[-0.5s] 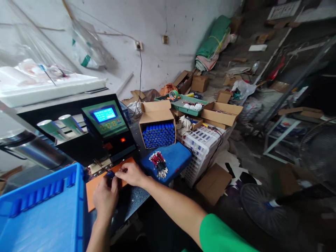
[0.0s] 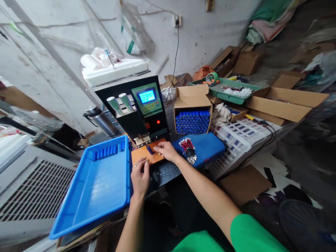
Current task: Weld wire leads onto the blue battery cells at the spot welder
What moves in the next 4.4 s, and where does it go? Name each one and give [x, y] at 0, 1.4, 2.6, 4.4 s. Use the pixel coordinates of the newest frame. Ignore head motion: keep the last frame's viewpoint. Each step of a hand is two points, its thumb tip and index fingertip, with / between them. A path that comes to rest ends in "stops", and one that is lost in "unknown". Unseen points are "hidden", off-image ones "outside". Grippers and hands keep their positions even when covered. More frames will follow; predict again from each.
left hand: [148, 162]/[149, 160] [155, 156]/[151, 148] [151, 152]/[151, 150] [152, 151]/[152, 149]
right hand: [152, 147]/[157, 151] [158, 144]/[160, 147] [150, 145]/[152, 148] [149, 145]/[151, 148]

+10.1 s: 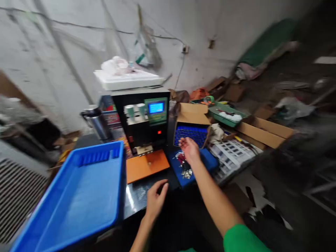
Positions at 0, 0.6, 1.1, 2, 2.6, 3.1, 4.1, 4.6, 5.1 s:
blue battery cell: hidden hidden hidden hidden hidden hidden [143, 154] [144, 158] [151, 161]
red and black wire lead: hidden [180, 152] [170, 161] [159, 167] [159, 164] [160, 165] [161, 161] [160, 162] [162, 160]
left hand: [174, 182]/[175, 180] [181, 160]/[178, 158] [170, 161]/[168, 167] [118, 153]/[111, 154] [120, 153]/[114, 151] unknown

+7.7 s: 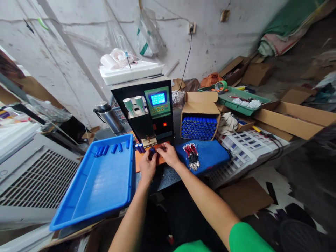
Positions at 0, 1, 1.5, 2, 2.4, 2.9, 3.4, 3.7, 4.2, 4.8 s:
left hand: [156, 153]/[156, 149] [152, 162]/[153, 161] [154, 159]/[155, 158] [157, 157]/[155, 149] [157, 152]/[156, 153] stops

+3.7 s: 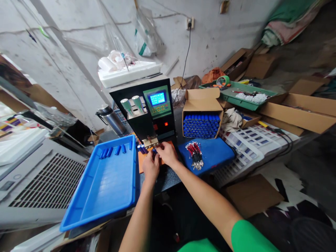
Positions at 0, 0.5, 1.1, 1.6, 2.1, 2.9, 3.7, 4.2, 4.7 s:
left hand: [157, 154]/[157, 154] [157, 154]/[157, 153] [158, 154]/[157, 153] [158, 153]/[157, 152] [161, 156]/[159, 151] [185, 115]/[184, 109] [189, 137]/[188, 129] [182, 171]/[182, 168] [176, 169]/[176, 164]
right hand: [156, 147]/[157, 150] [156, 147]/[157, 150] [156, 148]/[158, 151] [156, 147]/[157, 150] [187, 140]/[187, 142] [209, 137]/[207, 140] [208, 137]/[206, 140] [195, 140]/[201, 144] [199, 135]/[199, 139]

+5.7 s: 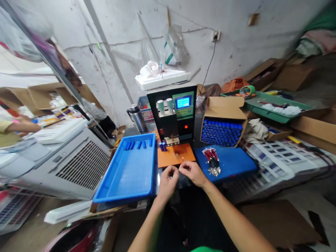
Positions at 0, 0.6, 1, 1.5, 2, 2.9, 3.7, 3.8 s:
blue battery cell: [162, 147] [159, 145] [166, 152] [172, 148] [172, 148] [173, 148] [176, 147] [176, 147]
red and black wire lead: [180, 165] [186, 159] [187, 154] [177, 144] [177, 144] [178, 144] [182, 148] [182, 148]
left hand: [178, 170]/[177, 174] [162, 147]/[159, 141] [170, 153]/[169, 150] [177, 150]/[175, 146] [176, 149]/[175, 146] [177, 149]/[176, 147] [173, 157]/[173, 155] [175, 157]/[175, 156]
right hand: [179, 169]/[180, 171] [184, 159]/[186, 162] [186, 152]/[187, 155] [177, 143]/[177, 145] [176, 144]/[175, 145] [177, 144]/[177, 145] [180, 145]/[183, 149] [180, 145]/[183, 149]

